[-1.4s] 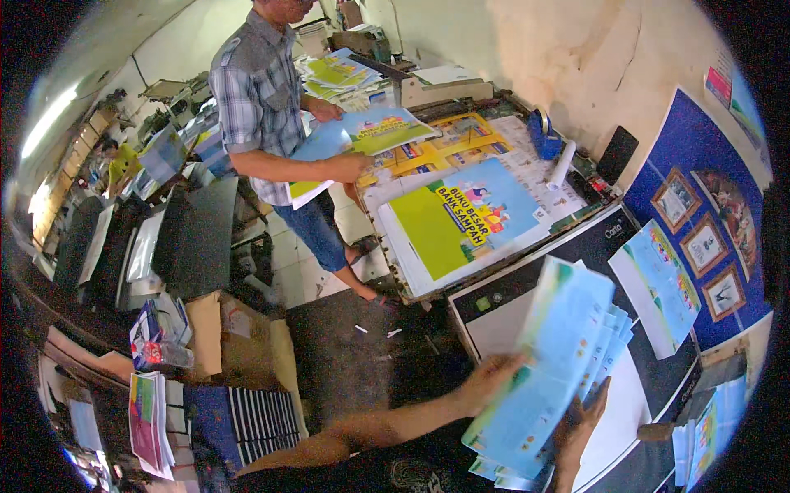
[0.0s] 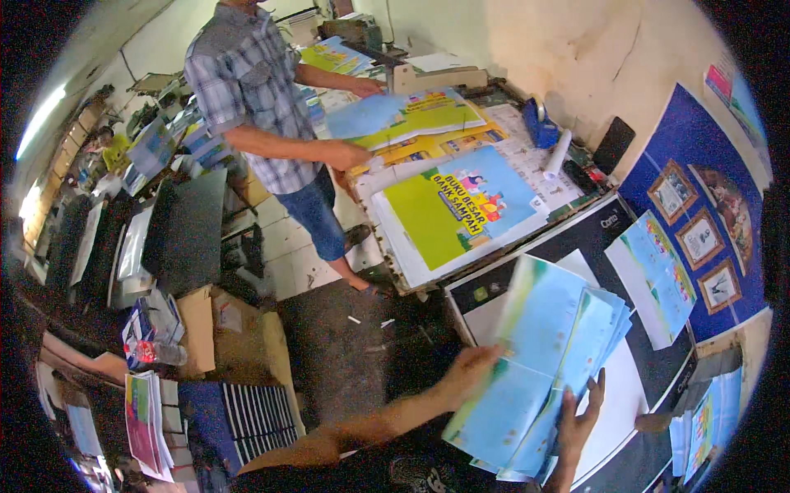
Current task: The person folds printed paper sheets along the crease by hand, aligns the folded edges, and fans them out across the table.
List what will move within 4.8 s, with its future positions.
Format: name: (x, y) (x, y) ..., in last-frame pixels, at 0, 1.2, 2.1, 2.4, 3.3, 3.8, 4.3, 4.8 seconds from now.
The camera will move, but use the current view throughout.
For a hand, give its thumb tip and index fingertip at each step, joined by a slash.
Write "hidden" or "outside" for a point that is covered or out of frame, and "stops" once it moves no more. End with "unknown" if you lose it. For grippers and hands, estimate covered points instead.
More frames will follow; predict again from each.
stack of folded blue printed sheets: (546, 373) (556, 384) (557, 378) (556, 380) (558, 385) (557, 376) (548, 364) (556, 374)
left hand: (498, 344)/(510, 362) (524, 373)/(529, 384) (532, 364)/(542, 375) (535, 364)/(548, 376) (537, 367)/(547, 378) (539, 357)/(553, 374) (491, 328)/(508, 343) (546, 358)/(559, 375)
right hand: (567, 393)/(598, 372) (571, 393)/(565, 382) (567, 391)/(565, 380) (567, 393)/(568, 380) (570, 395)/(604, 366) (569, 389)/(602, 358) stops

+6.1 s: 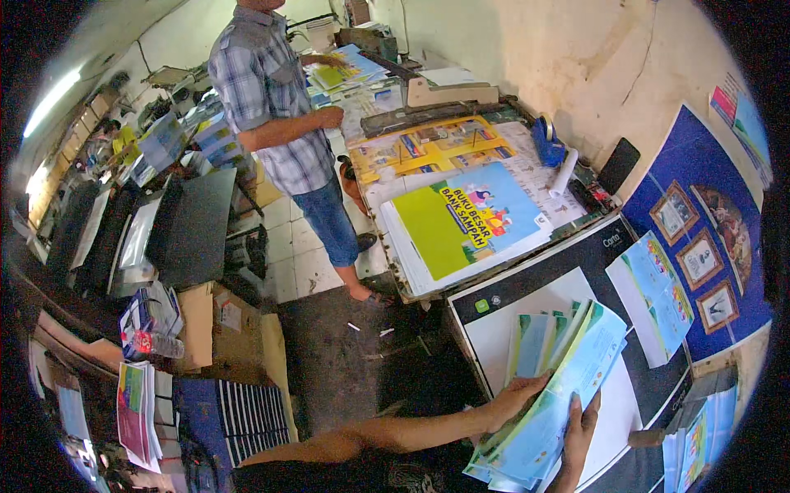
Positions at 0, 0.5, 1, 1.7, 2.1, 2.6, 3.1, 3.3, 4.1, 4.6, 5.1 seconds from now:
left hand: (549, 376)/(557, 394) (473, 337)/(484, 347) (524, 373)/(534, 386) (474, 344)/(486, 353) (499, 360)/(507, 372) (529, 379)/(537, 394) (485, 345)/(496, 356) (476, 333)/(491, 339) (528, 371)/(537, 377) (491, 333)/(500, 331) (525, 372)/(538, 380)
right hand: (577, 400)/(593, 382) (565, 407)/(597, 384) (568, 402)/(567, 395) (560, 403)/(568, 398) (563, 403)/(573, 382) (565, 404)/(573, 388) (562, 404)/(583, 383) (563, 405)/(578, 381) (562, 405)/(564, 399) (563, 405)/(570, 390) (565, 406)/(566, 393)

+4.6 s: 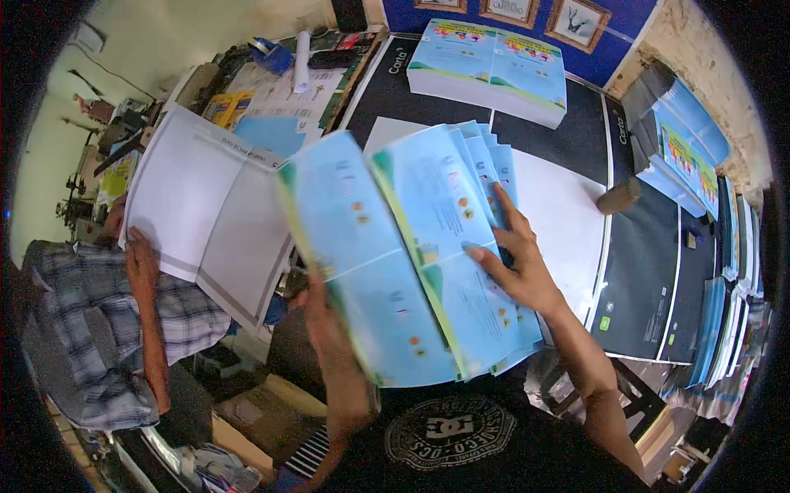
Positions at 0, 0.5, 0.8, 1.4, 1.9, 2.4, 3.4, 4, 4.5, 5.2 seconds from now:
left hand: (322, 272)/(341, 254) (400, 265)/(426, 255) (331, 269)/(354, 258) (401, 256)/(427, 253) (364, 268)/(382, 254) (309, 277)/(328, 257) (391, 251)/(415, 243) (300, 280)/(317, 259) (400, 250)/(417, 250) (313, 274)/(333, 259)
right hand: (474, 258)/(473, 233) (475, 258)/(472, 239) (476, 254)/(473, 226) (471, 264)/(471, 233) (467, 265)/(468, 231) (481, 252)/(458, 218) (460, 268)/(466, 242) (472, 258)/(469, 214) (474, 252)/(472, 235) (470, 252)/(469, 223)

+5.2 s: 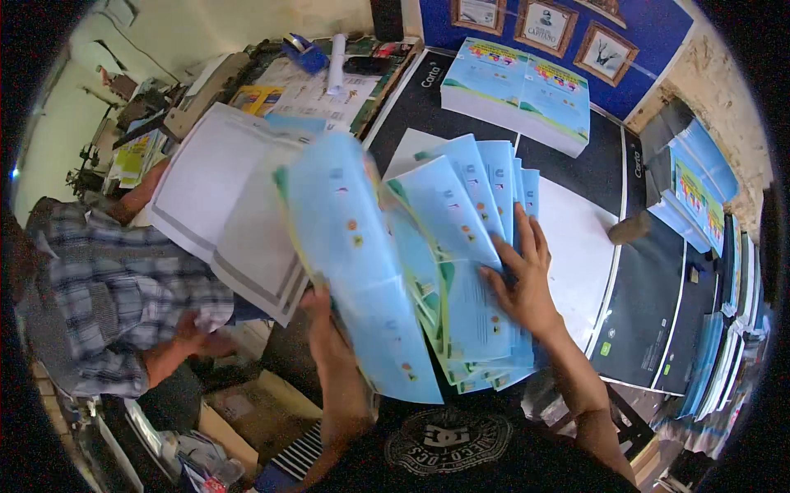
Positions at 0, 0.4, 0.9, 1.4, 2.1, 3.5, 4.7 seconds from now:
left hand: (331, 280)/(351, 267) (397, 264)/(409, 258) (441, 258)/(446, 256) (379, 264)/(392, 250) (460, 265)/(460, 262) (452, 275)/(421, 240) (465, 282)/(444, 244)
right hand: (485, 274)/(487, 245) (501, 275)/(486, 249) (494, 263)/(499, 250) (496, 266)/(501, 247) (508, 260)/(499, 223) (492, 253)/(495, 206) (476, 294)/(471, 262)

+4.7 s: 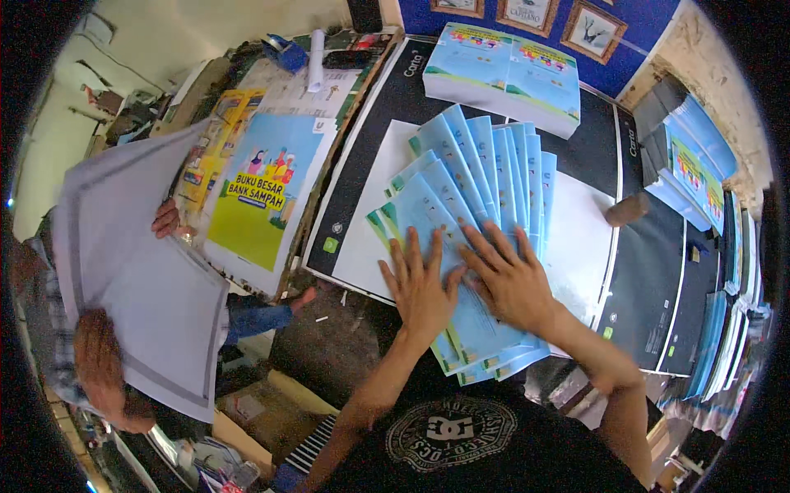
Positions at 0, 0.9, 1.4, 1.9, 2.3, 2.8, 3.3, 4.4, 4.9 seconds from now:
stack of folded blue printed sheets: (467, 240) (442, 239) (427, 233) (444, 246) (437, 246) (557, 91) (603, 114) (451, 189) (467, 181)
left hand: (460, 270)/(437, 233) (456, 280)/(408, 237) (458, 271)/(413, 231) (455, 268)/(423, 236) (434, 262)/(388, 242) (529, 256)/(431, 121) (553, 229)/(482, 127) (550, 334)/(534, 244) (505, 225)/(498, 133)
right hand: (472, 282)/(464, 250) (493, 232)/(504, 195) (436, 266)/(459, 184) (461, 253)/(470, 203) (471, 266)/(479, 221) (568, 224)/(584, 163) (567, 217)/(570, 164) (540, 171)/(524, 113) (527, 194)/(515, 142)

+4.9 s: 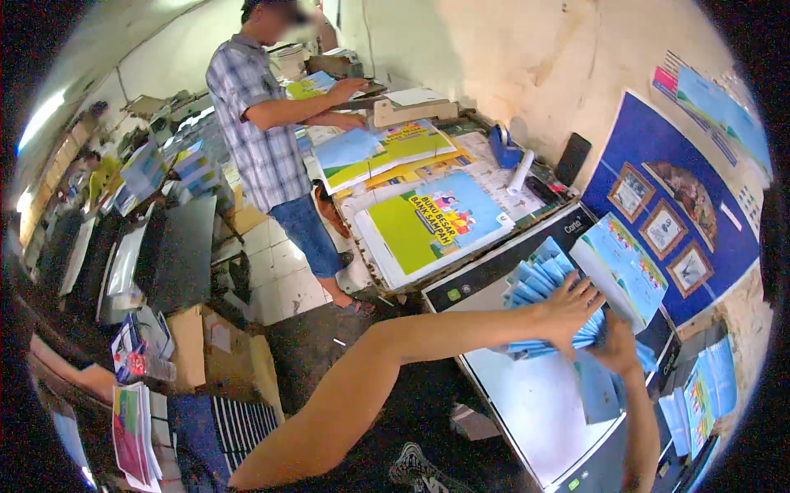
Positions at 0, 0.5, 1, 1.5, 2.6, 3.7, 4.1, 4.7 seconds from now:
stack of folded blue printed sheets: (562, 314) (574, 295) (562, 330) (550, 334) (559, 333) (553, 343) (553, 326) (559, 330)
left hand: (567, 355)/(601, 294) (585, 306)/(605, 278) (593, 339)/(631, 259) (596, 338)/(624, 266) (531, 369)/(573, 319) (528, 368)/(554, 340) (537, 355)/(570, 324) (541, 365)/(574, 326)
right hand: (589, 347)/(603, 309) (601, 323)/(614, 294) (568, 351)/(599, 297) (563, 361)/(599, 298) (590, 313)/(617, 292) (573, 359)/(601, 309) (584, 337)/(604, 307) (592, 312)/(617, 294)

